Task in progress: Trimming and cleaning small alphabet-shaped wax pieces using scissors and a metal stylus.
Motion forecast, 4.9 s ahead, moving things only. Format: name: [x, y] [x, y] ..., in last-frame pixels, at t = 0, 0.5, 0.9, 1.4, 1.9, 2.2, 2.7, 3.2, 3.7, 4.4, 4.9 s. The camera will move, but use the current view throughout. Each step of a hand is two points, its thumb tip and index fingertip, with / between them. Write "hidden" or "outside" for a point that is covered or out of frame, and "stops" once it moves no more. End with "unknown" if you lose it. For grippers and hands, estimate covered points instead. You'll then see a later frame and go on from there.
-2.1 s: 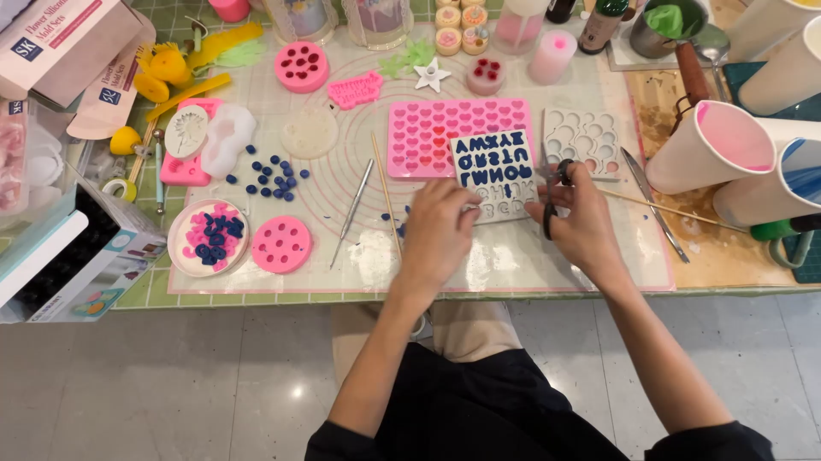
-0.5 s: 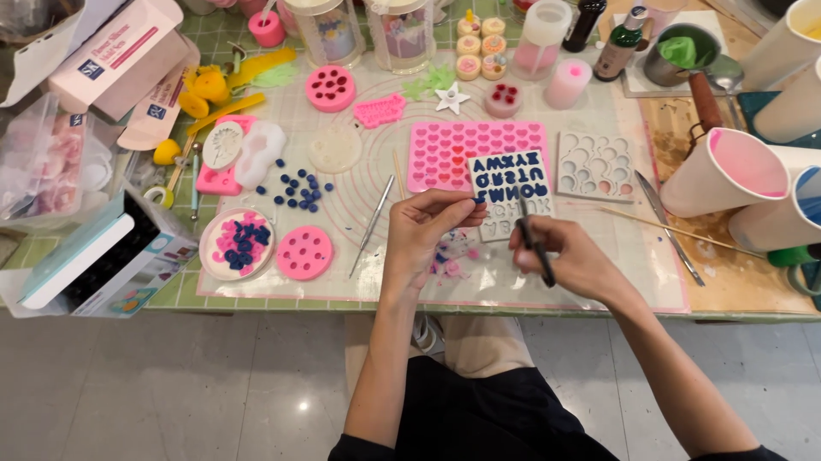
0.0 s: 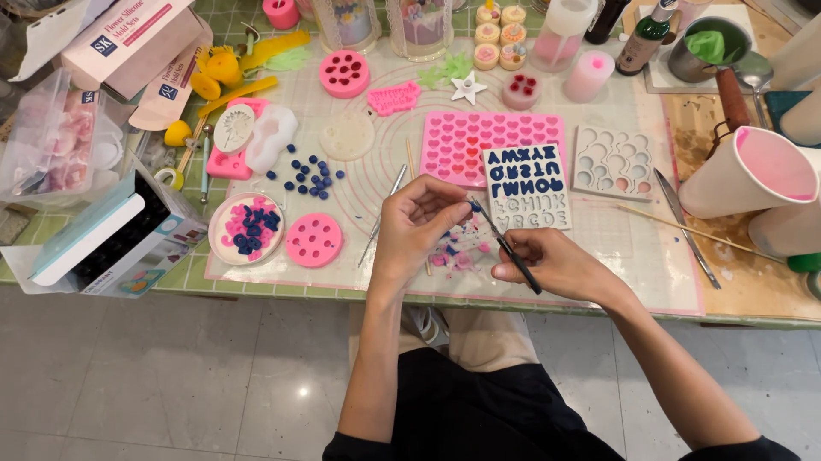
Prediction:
black-handled scissors: [503, 243] [492, 247] [489, 246] [493, 233] [493, 234] [493, 231] [494, 230] [515, 199] [510, 202] [484, 244] [481, 243]
small blue wax letter: [472, 202] [464, 204] [457, 205] hidden hidden hidden hidden [461, 220] [456, 222] [450, 209] [455, 208]
left hand: [464, 208]/[461, 196] [457, 203]/[453, 193] [450, 203]/[432, 195] [425, 211]/[429, 194] [422, 226]/[436, 205] [428, 229]/[445, 217] [427, 229]/[444, 225] [454, 222]/[465, 207] [445, 222]/[448, 212] [439, 207]/[438, 195] [448, 208]/[434, 193]
right hand: [493, 273]/[516, 271] [480, 270]/[503, 277] [474, 270]/[512, 279] [478, 265]/[534, 259] [486, 268]/[530, 248] [490, 262]/[527, 236] [497, 259]/[528, 230] [473, 226]/[468, 225] [487, 224]/[483, 246] [478, 270]/[494, 279] [472, 263]/[498, 279]

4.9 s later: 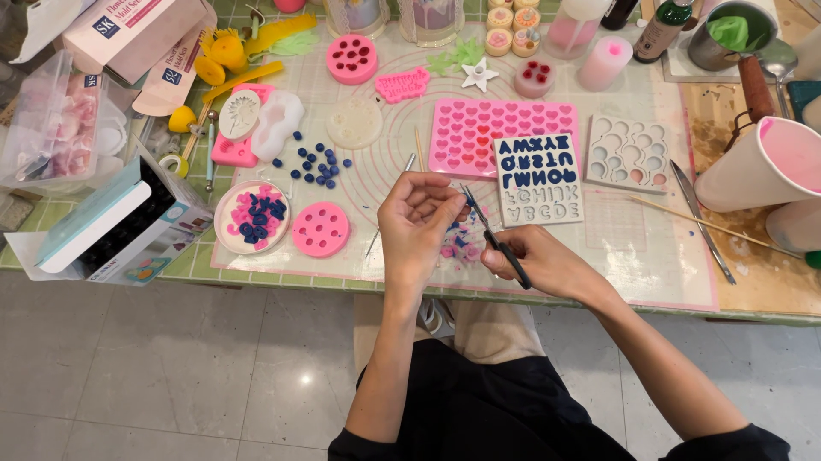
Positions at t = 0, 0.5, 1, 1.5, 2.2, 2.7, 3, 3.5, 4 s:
black-handled scissors: [491, 234] [492, 238] [500, 218] [491, 217] [612, 180] [602, 178] [573, 174] [550, 188] [570, 179]
white alphabet silicone mold: [539, 178] [539, 178] [539, 178] [539, 178] [539, 178] [539, 178] [522, 180] [550, 167] [548, 177]
small blue wax letter: [466, 199] [464, 203] [446, 206] hidden hidden hidden hidden hidden hidden
left hand: [459, 198]/[445, 182] [458, 201]/[440, 192] [438, 201]/[433, 182] [448, 211]/[450, 188] [253, 217]/[232, 205] [244, 217]/[230, 205] [424, 194]/[419, 175] [517, 188]/[501, 155] [521, 194]/[503, 153]
right hand: [482, 255]/[507, 271] [478, 261]/[515, 278] [481, 255]/[531, 255] [492, 251]/[527, 226] [579, 197]/[608, 194] [583, 191]/[608, 186] [559, 181]/[584, 181] [527, 195]/[532, 171] [537, 177]/[537, 163]

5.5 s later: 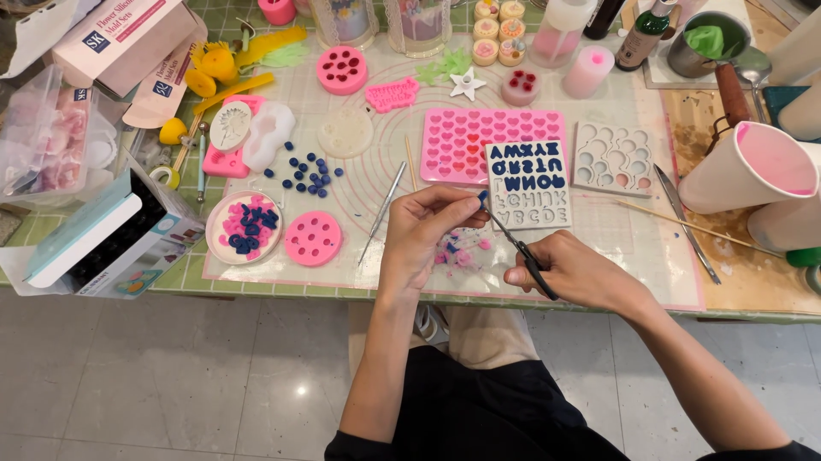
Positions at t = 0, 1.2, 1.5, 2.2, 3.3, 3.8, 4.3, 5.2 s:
black-handled scissors: [518, 245] [527, 187] [521, 183] [489, 244] [490, 235] [489, 235] [489, 236] [486, 181]
blue wax letter L: [484, 197] [474, 221] [467, 222] [443, 206] [446, 205] [447, 206] [446, 206] [426, 212]
left hand: [471, 204]/[475, 197] [461, 219]/[466, 211] [454, 222]/[466, 211] [432, 207]/[439, 208] [439, 209]/[444, 205] [438, 211]/[445, 205] [439, 212]/[443, 206] [424, 216]/[424, 210]
right hand: [506, 275]/[541, 284] [490, 223]/[482, 234] [480, 216]/[478, 233] [478, 275]/[518, 272] [495, 259]/[533, 264] [488, 260]/[530, 264] [492, 259]/[532, 263] [439, 212]/[430, 223]

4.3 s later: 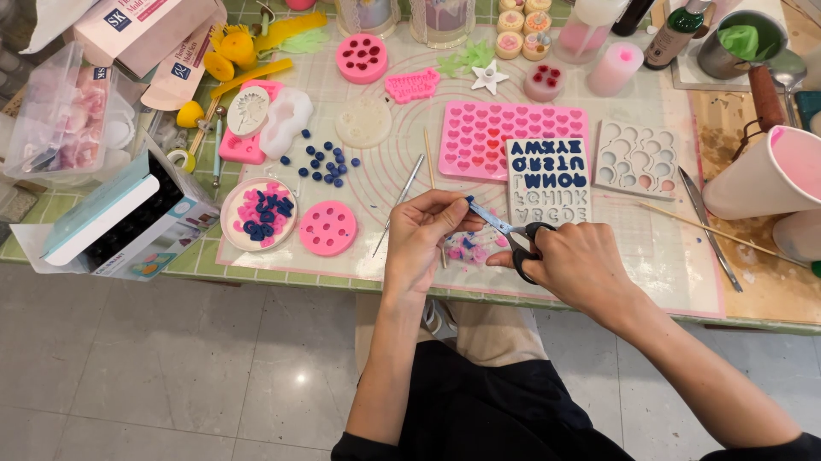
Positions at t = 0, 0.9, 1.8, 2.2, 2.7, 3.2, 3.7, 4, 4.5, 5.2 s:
black-handled scissors: [509, 232] [512, 176] [526, 201] [487, 202] [474, 205] [577, 215] [561, 171] [572, 172] [622, 171] [609, 186]
white alphabet silicone mold: [549, 183] [549, 183] [549, 183] [549, 183] [549, 183] [549, 183] [552, 180] [563, 175] [569, 180] [557, 184]
blue wax letter L: [470, 200] [450, 205] [453, 205] [396, 202] hidden hidden hidden hidden hidden hidden
blue wax letter M: [534, 181] [534, 181] [534, 181] [534, 181] [534, 181] [534, 181] [534, 181] [550, 178] [577, 173] [526, 195]
left hand: [461, 205]/[465, 200] [447, 209]/[447, 203] [442, 214]/[446, 201] [392, 213]/[391, 205] [354, 194]/[350, 187] [471, 203]/[455, 225] [530, 191]/[513, 185] [545, 184]/[538, 180] [545, 188]/[533, 165] [519, 200]/[524, 195]
right hand: [512, 256]/[553, 262] [462, 206]/[452, 216] [467, 208]/[460, 198] [472, 220]/[486, 215] [483, 238]/[506, 201] [563, 241]/[588, 223] [564, 196]/[566, 179] [566, 194]/[569, 172] [589, 179]/[583, 171] [558, 199]/[543, 196]

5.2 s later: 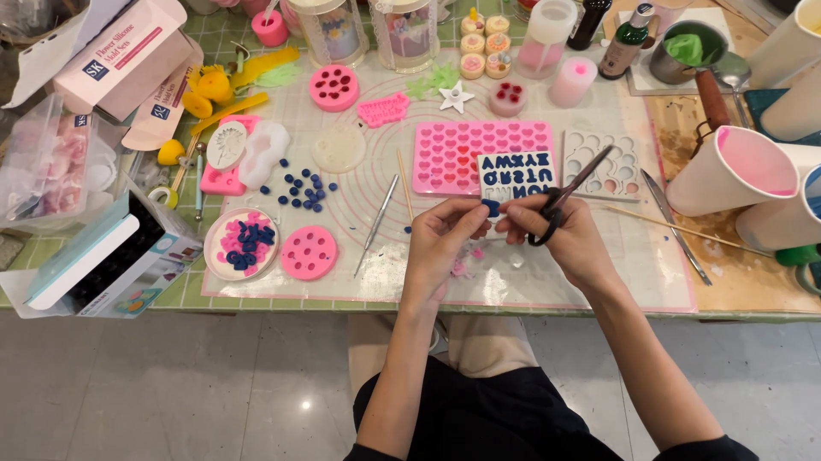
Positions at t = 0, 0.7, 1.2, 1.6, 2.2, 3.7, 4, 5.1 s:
black-handled scissors: [564, 193] [537, 223] [507, 217] [531, 193] [519, 208] [528, 211] [531, 210] [539, 213]
metal stylus: [377, 223] [377, 223] [377, 223] [381, 209] [398, 212] [409, 216] stops
blue wax letter M: [490, 207] [418, 196] [477, 247] [499, 217] [470, 227] [472, 236] stops
left hand: [482, 213]/[487, 208] [409, 202]/[411, 185] [473, 242]/[470, 217] [373, 229]/[362, 224] [396, 212]/[407, 206] [412, 215]/[422, 215] [416, 216]/[426, 218] [415, 220]/[427, 221]
right hand: [519, 209]/[507, 208] [522, 250]/[518, 239] [489, 247]/[480, 245] [508, 219]/[506, 221] [483, 229]/[476, 231] [482, 237]/[478, 243] [481, 238]/[475, 243] [479, 237]/[464, 236]

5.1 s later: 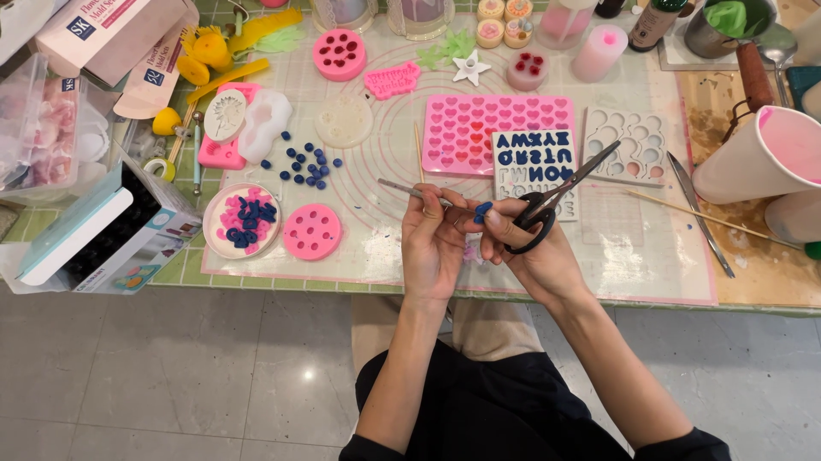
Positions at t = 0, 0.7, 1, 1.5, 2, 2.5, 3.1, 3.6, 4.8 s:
black-handled scissors: [561, 191] [573, 194] [574, 195] [572, 196] [579, 190] stops
metal stylus: [427, 196] [365, 208] [409, 226] [428, 241] [418, 202] [453, 180] [372, 177] [426, 181] [426, 182]
blue wax letter M: [484, 213] [491, 202] [489, 200] [487, 200] [491, 196] [489, 189] [501, 188] [494, 197] [492, 200]
left hand: [426, 195]/[439, 196] [393, 197]/[395, 194] [443, 211]/[439, 206] [463, 218]/[460, 211] [444, 194]/[444, 194] [478, 197]/[477, 189] [397, 171]/[405, 167] [423, 175]/[439, 176] [430, 178]/[442, 180]
right hand: [494, 215]/[478, 214] [502, 207]/[490, 188] [498, 207]/[490, 183] [496, 207]/[488, 186] [503, 198]/[501, 193] [509, 187]/[498, 174] [514, 194]/[500, 188] [506, 196]/[497, 194] [506, 201]/[497, 195]

